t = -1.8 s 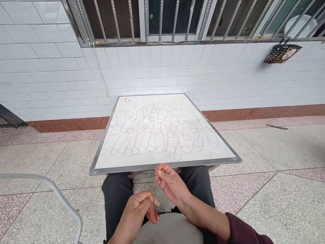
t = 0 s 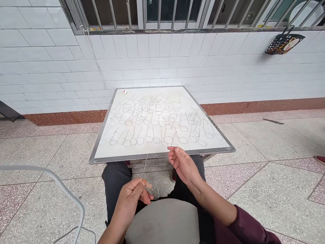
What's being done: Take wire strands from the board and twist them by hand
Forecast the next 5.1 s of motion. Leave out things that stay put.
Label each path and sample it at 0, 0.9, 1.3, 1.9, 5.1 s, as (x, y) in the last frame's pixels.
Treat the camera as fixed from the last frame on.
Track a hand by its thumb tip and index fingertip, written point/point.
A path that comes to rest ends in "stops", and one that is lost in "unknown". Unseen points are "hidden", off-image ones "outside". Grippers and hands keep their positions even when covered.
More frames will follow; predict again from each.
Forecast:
thin wire strand: (145, 173) (141, 173) (146, 171) (143, 169) (178, 99)
left hand: (146, 179)/(151, 189) (145, 176)/(150, 183) (147, 176)/(152, 185) (145, 173)/(150, 179) unknown
right hand: (173, 150)/(168, 149) (152, 175)/(148, 177) (153, 175)/(150, 178) (150, 172)/(151, 177) (176, 101)/(178, 99)

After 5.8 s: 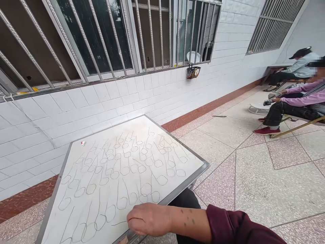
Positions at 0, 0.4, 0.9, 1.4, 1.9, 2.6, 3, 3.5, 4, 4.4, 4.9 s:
thin wire strand: (122, 222) outside outside outside outside outside outside outside outside outside outside
right hand: (134, 231)/(135, 232) outside outside outside outside outside outside outside outside outside outside

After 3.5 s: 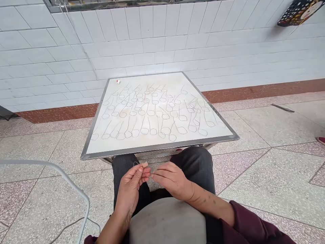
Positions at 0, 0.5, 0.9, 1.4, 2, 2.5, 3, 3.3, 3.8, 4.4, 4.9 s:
thin wire strand: (145, 171) (143, 174) (138, 173) (138, 169) (137, 170) (135, 170) (140, 174) (144, 177) (149, 184) (153, 186) (153, 185)
left hand: (143, 168)/(146, 165) (140, 168)/(140, 165) (130, 165)/(129, 163) (134, 165)/(134, 164) (135, 165)/(139, 167) (137, 163)/(140, 166) (142, 166)/(146, 169) (145, 169)/(148, 175) (148, 172)/(151, 181) (151, 176)/(152, 185) (151, 178)/(154, 188)
right hand: (158, 180)/(151, 179) (151, 183)/(143, 182) (150, 168)/(148, 170) (151, 165)/(150, 170) (154, 165)/(147, 158) (154, 166)/(148, 155) (154, 172)/(148, 164) (153, 175)/(147, 176) (155, 178)/(149, 178) (154, 180)/(150, 181) (150, 179)/(149, 183)

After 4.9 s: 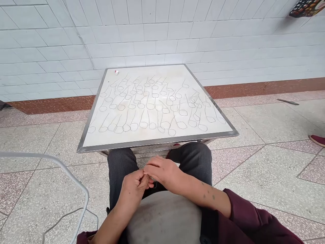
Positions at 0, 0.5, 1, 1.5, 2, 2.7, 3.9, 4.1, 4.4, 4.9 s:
thin wire strand: (151, 180) (151, 173) (155, 176) (148, 170) (150, 170) (139, 163) (143, 164) stops
left hand: (149, 173)/(152, 182) (153, 174)/(154, 183) (154, 180)/(156, 191) (151, 175)/(153, 180) (151, 175)/(154, 187) (141, 168)/(146, 170) (146, 169)/(150, 172) (146, 170)/(151, 173) (143, 167)/(148, 169) (142, 167)/(147, 168)
right hand: (148, 174)/(147, 178) (149, 165)/(151, 166) (159, 153)/(161, 154) (155, 159)/(152, 154) (149, 171)/(152, 166) (149, 168)/(151, 170) (153, 171)/(152, 173) (151, 168)/(151, 170) (151, 165)/(150, 167) (154, 166)/(154, 164)

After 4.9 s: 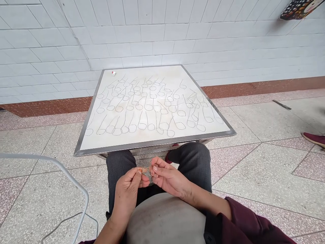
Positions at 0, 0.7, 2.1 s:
thin wire strand: (142, 166) (144, 164) (145, 158)
left hand: (142, 170)/(146, 170) (145, 172)/(151, 175) (145, 168)/(146, 163)

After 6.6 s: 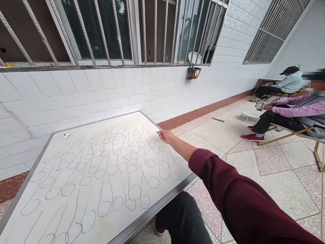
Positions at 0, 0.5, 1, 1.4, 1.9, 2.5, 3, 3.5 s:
thin wire strand: (156, 131) outside outside outside outside outside outside outside
right hand: (157, 129)/(157, 130) outside outside outside outside outside outside outside

